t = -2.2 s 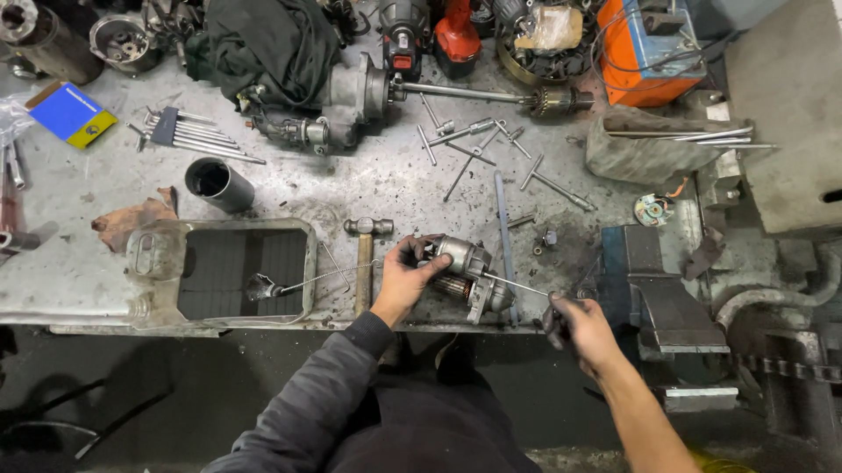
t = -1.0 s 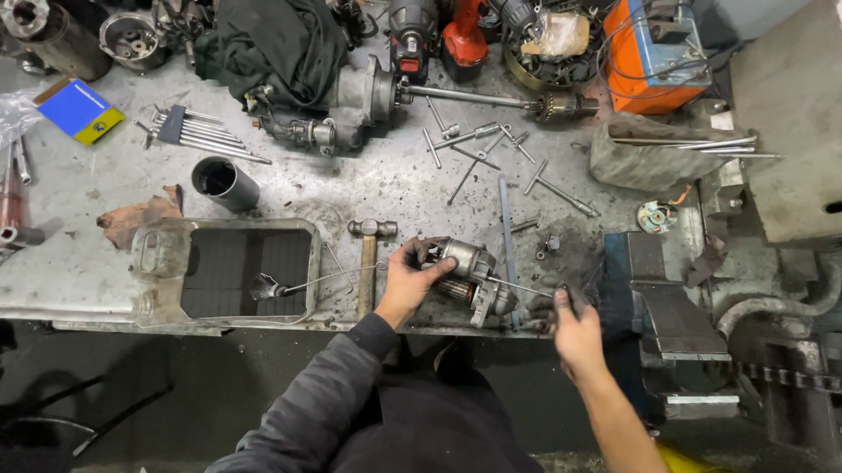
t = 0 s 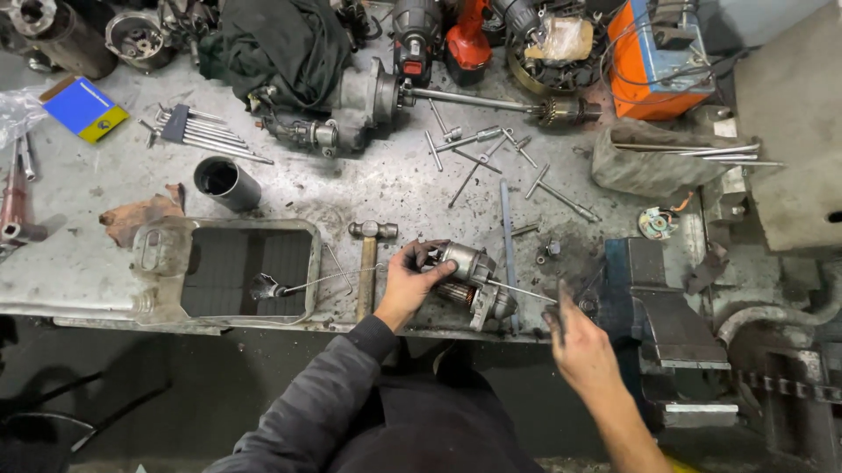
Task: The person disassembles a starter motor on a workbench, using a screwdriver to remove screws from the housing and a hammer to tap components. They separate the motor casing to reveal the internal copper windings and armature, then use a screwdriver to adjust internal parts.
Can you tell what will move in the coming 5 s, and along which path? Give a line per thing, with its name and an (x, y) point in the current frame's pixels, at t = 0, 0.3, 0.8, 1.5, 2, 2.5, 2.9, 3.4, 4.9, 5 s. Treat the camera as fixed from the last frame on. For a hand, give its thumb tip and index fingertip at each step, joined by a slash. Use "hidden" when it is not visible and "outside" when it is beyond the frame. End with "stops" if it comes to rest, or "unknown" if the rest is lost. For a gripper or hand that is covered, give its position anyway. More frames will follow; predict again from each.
starter motor with exposed copper armature: (468, 281) (470, 282) (470, 281) (469, 282) (467, 283) (467, 282) (466, 281) (495, 277) (539, 334) (537, 338)
long L-shaped steel key wrench: (524, 292) (523, 299) (527, 297) (521, 299) (512, 302) (518, 313) (547, 265) hidden (625, 259) (616, 259)
left hand: (451, 264)/(422, 266) (450, 265)/(421, 266) (452, 265)/(423, 267) (449, 266)/(419, 264) (448, 266)/(418, 264) (449, 266)/(418, 264) (452, 264)/(423, 262) (499, 283)/(466, 269) (514, 368)/(518, 285) (516, 366)/(518, 295)
right hand: (548, 316)/(560, 286) (555, 301)/(547, 321) (567, 295)/(544, 284) (549, 320)/(550, 307) (531, 307)/(546, 323) (535, 305)/(552, 333) (554, 294)/(542, 308) (486, 296)/(513, 255) (563, 342)/(565, 293) (563, 349)/(559, 294)

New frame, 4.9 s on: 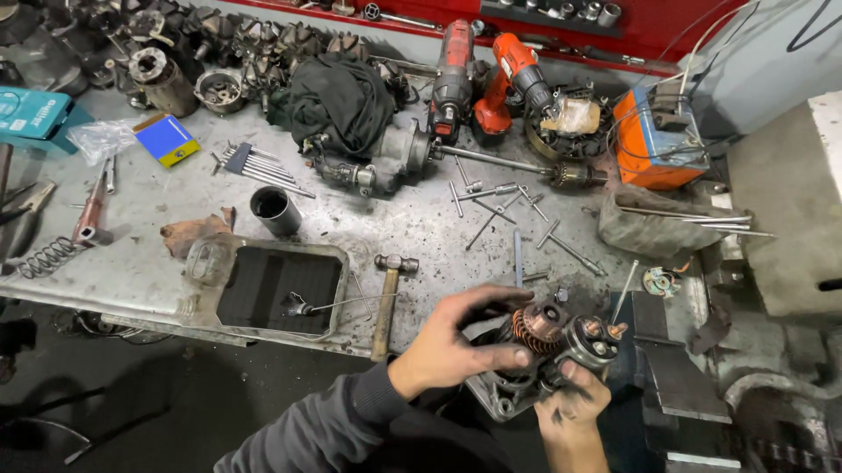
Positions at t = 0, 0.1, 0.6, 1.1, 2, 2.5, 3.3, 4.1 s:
starter motor with exposed copper armature: (546, 352) (544, 355) (520, 393) (552, 404) (534, 374) (540, 358) (535, 347) (540, 356)
long L-shaped steel key wrench: (624, 294) (616, 294) (576, 301) (621, 323) (619, 328) (627, 307) (619, 296) (640, 299)
left hand: (524, 366)/(529, 299) (526, 364)/(529, 305) (507, 369)/(522, 352) (467, 240)/(474, 234) (528, 385)/(537, 333) (535, 367)/(539, 310) (533, 347)/(533, 299) (528, 377)/(541, 301)
right hand: (568, 368)/(571, 324) (567, 374)/(565, 324) (562, 391)/(549, 344) (597, 417)/(601, 368) (548, 387)/(586, 347) (555, 362)/(578, 322) (551, 351)/(576, 307) (558, 364)/(601, 325)

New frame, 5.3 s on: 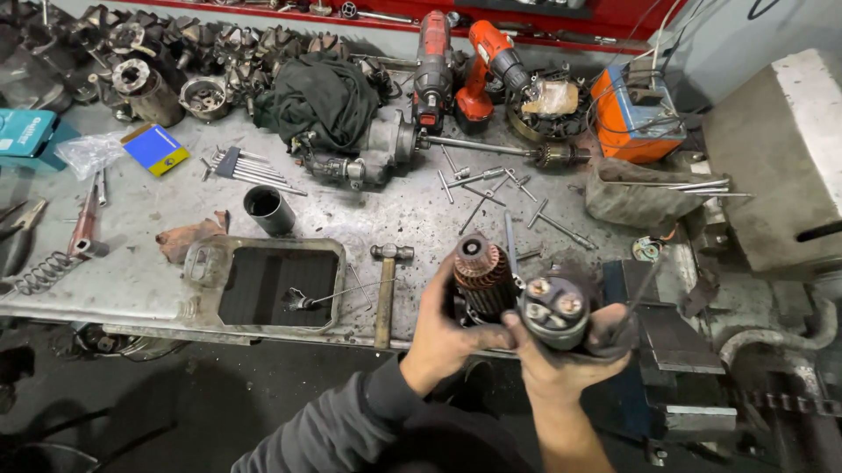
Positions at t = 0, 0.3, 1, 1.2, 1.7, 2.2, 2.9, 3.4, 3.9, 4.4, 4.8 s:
starter motor with exposed copper armature: (516, 300) (468, 303) (423, 364) (457, 332) (587, 247) (538, 272) (528, 289) (516, 298) (520, 308) (453, 349) (433, 329)
long L-shaped steel key wrench: (641, 289) (594, 274) (565, 247) (565, 247) (565, 247) (565, 247) (565, 247) (565, 247) (565, 247) (565, 247) (549, 247)
left hand: (513, 344)/(478, 244) (450, 302)/(455, 269) (434, 332)/(467, 304) (449, 337)/(479, 300) (528, 214)/(571, 186) (470, 279)/(529, 225) (466, 281)/(540, 227) (447, 290)/(543, 247) (431, 340)/(533, 225) (408, 347)/(446, 329) (394, 316)/(427, 310)
right hand: (510, 319)/(571, 315) (505, 352)/(559, 333) (504, 328)/(535, 261) (466, 406)/(508, 271) (514, 303)/(621, 279) (538, 362)/(638, 213) (535, 390)/(613, 230) (495, 331)/(568, 281) (511, 348)/(574, 294) (534, 310)/(545, 266) (567, 260)/(570, 259)

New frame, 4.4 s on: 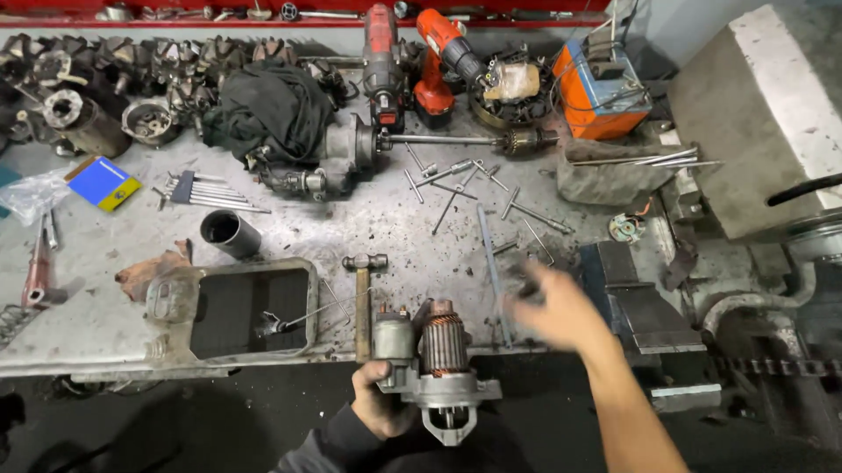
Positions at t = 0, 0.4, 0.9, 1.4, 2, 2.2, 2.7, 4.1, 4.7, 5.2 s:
starter motor with exposed copper armature: (434, 361) (412, 343) (399, 321) (397, 307) (400, 307) (402, 304) (410, 303) (426, 320) (437, 292) (433, 293)
long L-shaped steel key wrench: (539, 242) (527, 235) (490, 273) (419, 344) (419, 342) (417, 341) (413, 337) hidden (481, 347) (432, 327)
left hand: (386, 367)/(425, 341) (369, 336)/(404, 324) (354, 317)/(395, 303) (346, 304)/(390, 287) (355, 301)/(398, 288) (362, 299)/(397, 288) (366, 297)/(403, 288) (394, 316)/(431, 298) (380, 280)/(428, 266) (377, 285)/(424, 269)
right hand: (513, 310)/(521, 262) (547, 247)/(550, 245) (538, 262)/(538, 264) (451, 373)/(455, 358) (451, 366)/(456, 350) (452, 367)/(454, 351) (452, 377)/(432, 357) (473, 360)/(474, 345) (541, 316)/(523, 322) (474, 340)/(472, 334)

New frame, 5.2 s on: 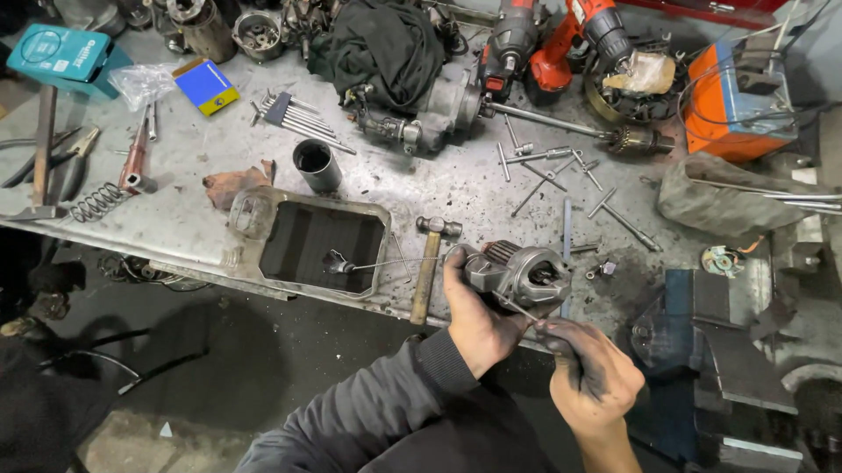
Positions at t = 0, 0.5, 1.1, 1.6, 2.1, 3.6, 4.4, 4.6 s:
starter motor with exposed copper armature: (516, 275) (511, 276) (509, 278) (501, 276) (502, 278) (571, 242) (600, 230) (600, 229)
long L-shaped steel key wrench: (518, 309) (511, 313) (518, 323) (498, 330) (499, 338) (579, 304) (593, 280) (597, 277)
left hand: (459, 251)/(512, 247) (456, 254)/(518, 250) (451, 259)/(504, 252) (443, 263)/(496, 251) (444, 264)/(498, 253) (508, 216)/(570, 210) (543, 203)/(597, 206) (544, 204)/(597, 206)
right hand: (558, 334)/(561, 328) (542, 336)/(543, 329) (551, 346)/(549, 325) (524, 361)/(527, 349) (520, 365)/(522, 342) (627, 345)/(630, 330) (631, 330)/(621, 306) (638, 325)/(631, 296)

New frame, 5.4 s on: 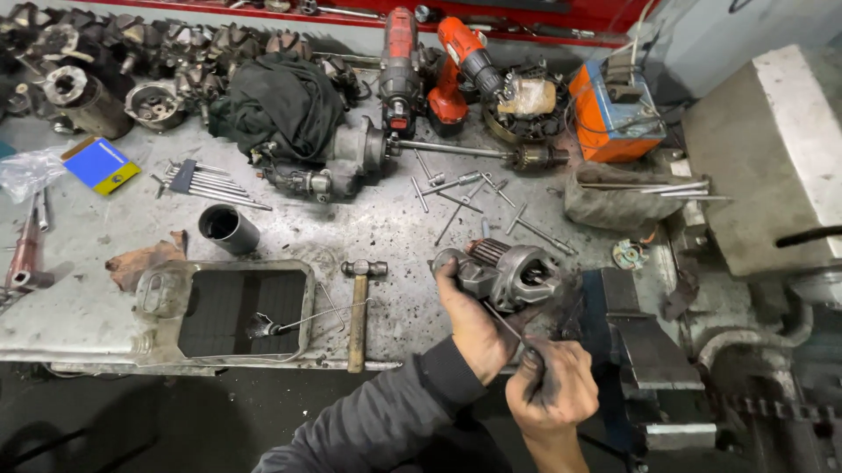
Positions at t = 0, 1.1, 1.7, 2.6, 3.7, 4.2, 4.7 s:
starter motor with exposed copper armature: (507, 273) (458, 293) (673, 402) (720, 394) (697, 397) (711, 407) (709, 414)
long L-shaped steel key wrench: (507, 326) (562, 279) stops
dark-handled screwdriver: hidden (537, 342) (682, 330) stops
steel vise handle: (616, 455) (616, 455) (616, 455) (616, 455) (598, 457) (548, 461) (581, 462)
left hand: (451, 260)/(502, 249) (413, 290)/(446, 270) (650, 423)/(660, 350) (719, 423)/(701, 374) (688, 428)/(687, 378) (698, 436)/(698, 387) (692, 438)/(698, 394)
right hand: (534, 344)/(536, 337) (531, 343)/(544, 323) (744, 421)/(728, 380) (729, 430)/(706, 416) outside outside/(582, 466) outside/(563, 465)

